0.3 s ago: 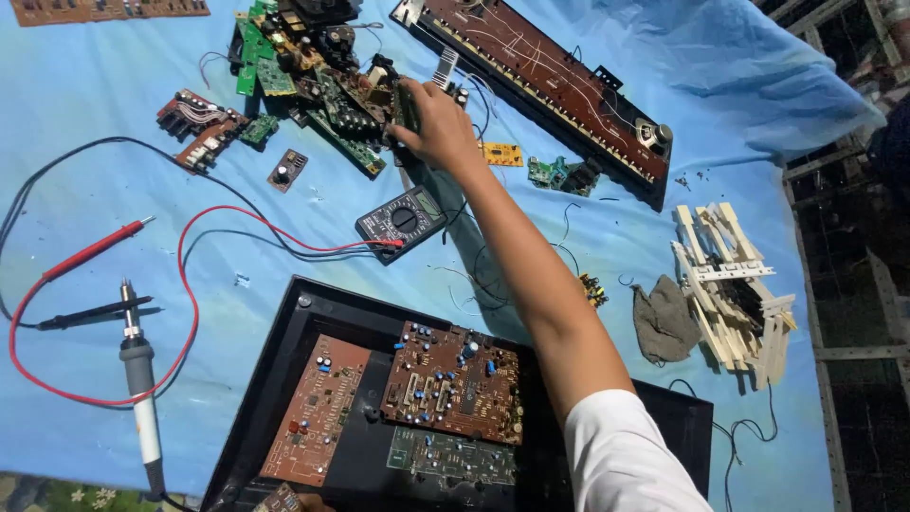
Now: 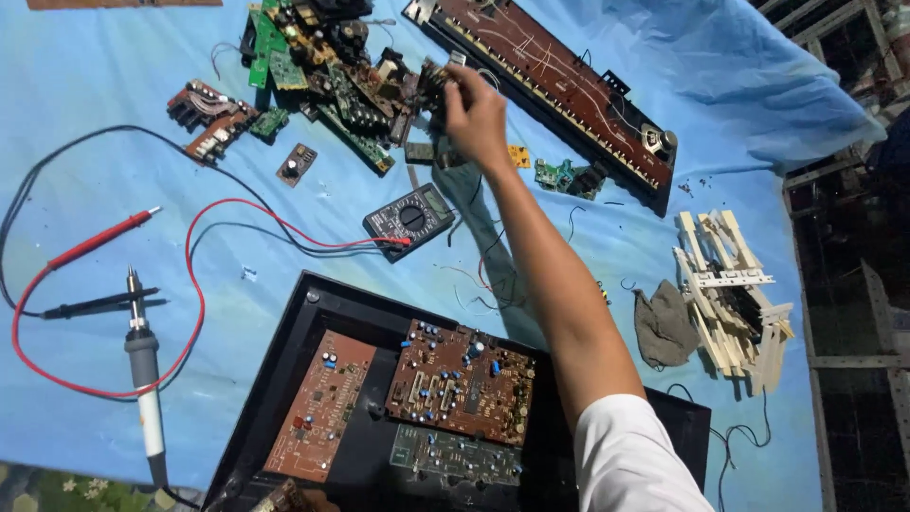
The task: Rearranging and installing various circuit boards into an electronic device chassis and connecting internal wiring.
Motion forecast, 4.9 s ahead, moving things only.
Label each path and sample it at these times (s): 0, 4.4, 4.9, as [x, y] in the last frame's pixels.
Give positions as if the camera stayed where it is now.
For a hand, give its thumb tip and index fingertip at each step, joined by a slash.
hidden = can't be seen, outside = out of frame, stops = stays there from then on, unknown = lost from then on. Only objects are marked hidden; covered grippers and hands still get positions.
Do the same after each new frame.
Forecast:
small reddish-brown circuit board with metal shaft: [432, 88] [647, 475] [674, 480]
right hand: [448, 87]/[444, 64] [693, 504]/[692, 495] outside/[709, 498]

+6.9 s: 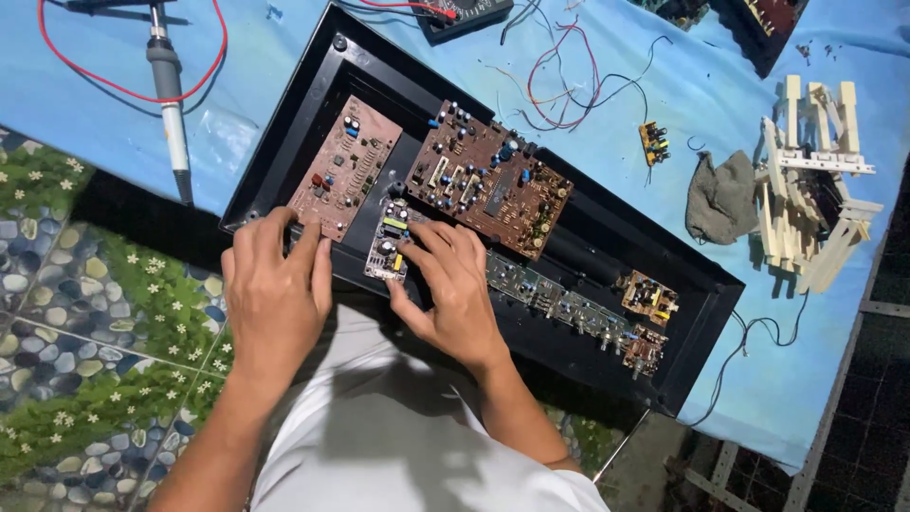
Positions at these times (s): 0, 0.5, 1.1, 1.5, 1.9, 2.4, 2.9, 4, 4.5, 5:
dark power supply board with green and yellow parts: [390, 242] [387, 245] [436, 285] [462, 296] [446, 288] [458, 295] [665, 212] [689, 187] [702, 176] [702, 176]
small yellow power supply board: [654, 142] [654, 142] [654, 142] [654, 142] [654, 142] [654, 142] [654, 142] [654, 142] [654, 142] [675, 156]
left hand: [326, 237]/[318, 225] [332, 243]/[326, 234] [375, 234]/[360, 198] [361, 231]/[356, 201] [379, 243]/[375, 221] [405, 281]/[403, 249] [365, 294]/[367, 293] unknown
right hand: [387, 281]/[397, 243] [390, 283]/[392, 246] [444, 323]/[445, 286] [469, 329]/[472, 297] [456, 323]/[458, 288] [483, 335]/[485, 296] [697, 252]/[720, 222] [714, 211]/[724, 201] [659, 180]/[686, 158] [687, 174]/[708, 160]

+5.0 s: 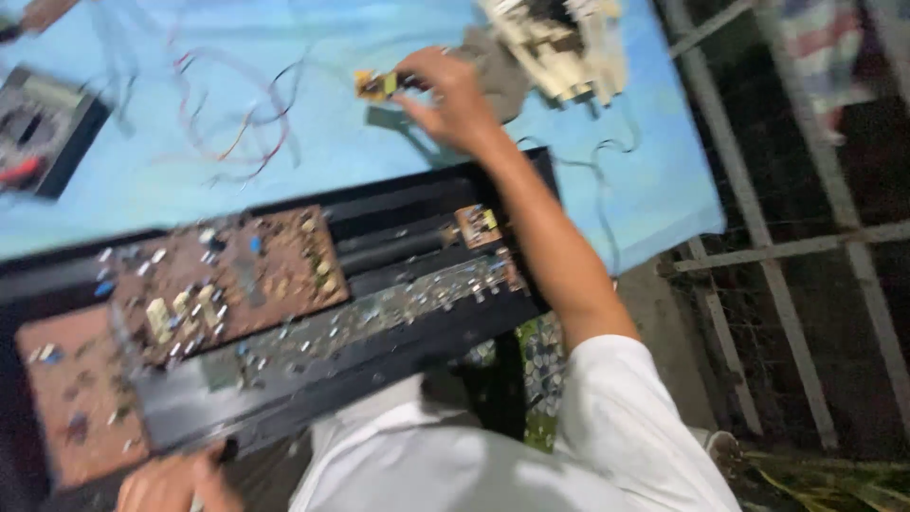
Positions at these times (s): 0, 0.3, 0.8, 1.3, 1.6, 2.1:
small yellow power supply board: [378, 85] [333, 183] [170, 422] [163, 414] [165, 417] [171, 415]
left hand: [214, 455]/[226, 448] [177, 461]/[200, 467] outside outside stops
right hand: [396, 96]/[395, 72] [351, 208]/[342, 178] [198, 426]/[180, 402] [182, 424]/[167, 398] stops

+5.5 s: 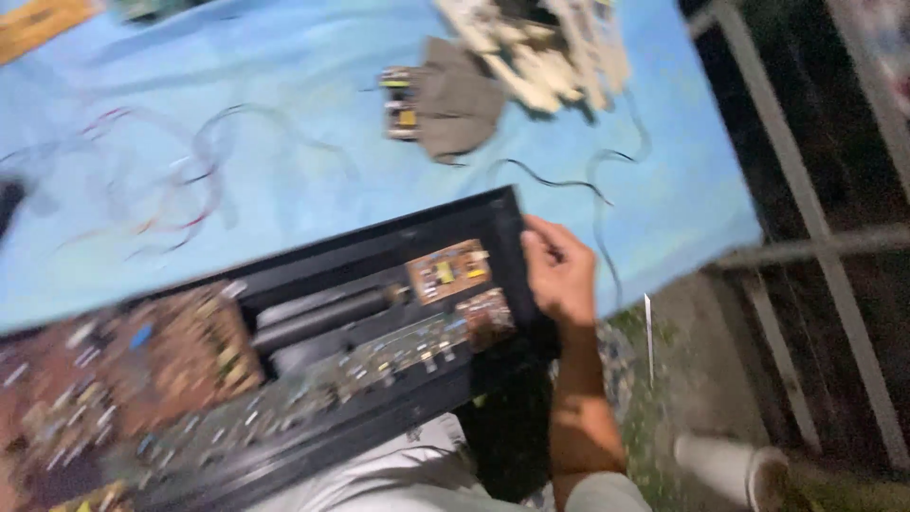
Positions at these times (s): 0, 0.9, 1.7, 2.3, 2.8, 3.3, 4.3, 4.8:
black plastic chassis: [213, 391] [160, 399] outside outside outside outside outside outside
green circuit board with black connectors: hidden outside [62, 4] [142, 4] stops
right hand: [529, 241]/[525, 223] [140, 102]/[124, 70] [16, 31]/outside outside outside outside outside outside

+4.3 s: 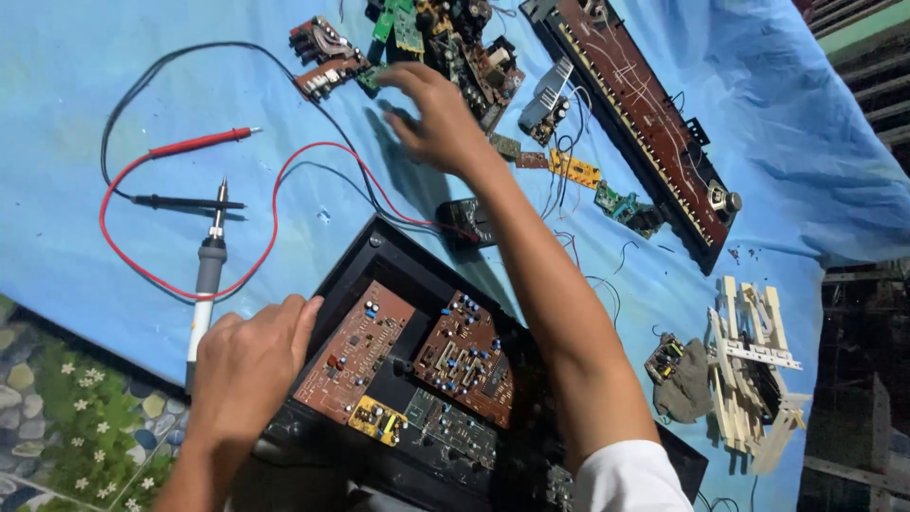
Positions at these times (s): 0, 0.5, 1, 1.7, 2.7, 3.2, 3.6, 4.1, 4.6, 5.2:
medium brown circuit board with bulky components: [491, 82] [491, 82] [473, 66] hidden [477, 71] [468, 76] [475, 83] [558, 6] [549, 44] [552, 41]
left hand: [309, 304]/[290, 326] [311, 305]/[291, 325] [308, 306]/[288, 331] [299, 310]/[278, 335] [297, 311]/[281, 328] [279, 309]/[264, 342] [280, 305]/[262, 340] [278, 307]/[266, 337] [276, 308]/[266, 340] [276, 307]/[261, 344]
right hand: [392, 117]/[379, 84] [376, 117]/[365, 95] [485, 51]/[481, 37] [447, 77]/[457, 47] [455, 124]/[461, 111] [469, 128]/[470, 115] [498, 119]/[508, 100] [581, 52]/[583, 35] [551, 59]/[554, 51] [522, 142]/[517, 121]

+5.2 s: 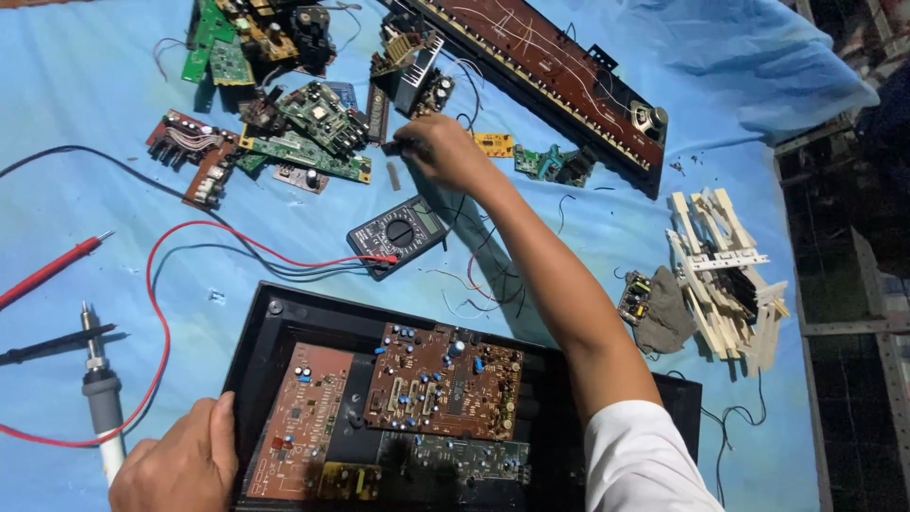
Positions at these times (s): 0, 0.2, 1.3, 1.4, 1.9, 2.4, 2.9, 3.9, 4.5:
black plastic chassis: [458, 424] [457, 423] [476, 449] stops
tiny dark green rectangular circuit board: [395, 146] [401, 136] [377, 511] outside [367, 491] [362, 483] [373, 499] [362, 487] [363, 494]
left hand: [213, 404]/[209, 445] [214, 401]/[208, 444] [234, 425]/[218, 455] [233, 428]/[218, 457] [242, 434]/[219, 461] [242, 427]/[220, 451] [244, 427]/[222, 452] [232, 430]/[216, 460] [230, 431]/[214, 464]
right hand: [411, 152]/[399, 134] [415, 145]/[401, 123] [419, 507]/[403, 505] outside/[402, 506] [397, 483]/[385, 466] [389, 486]/[389, 468] [398, 496]/[399, 486] [389, 483]/[387, 466] [388, 490]/[384, 467]

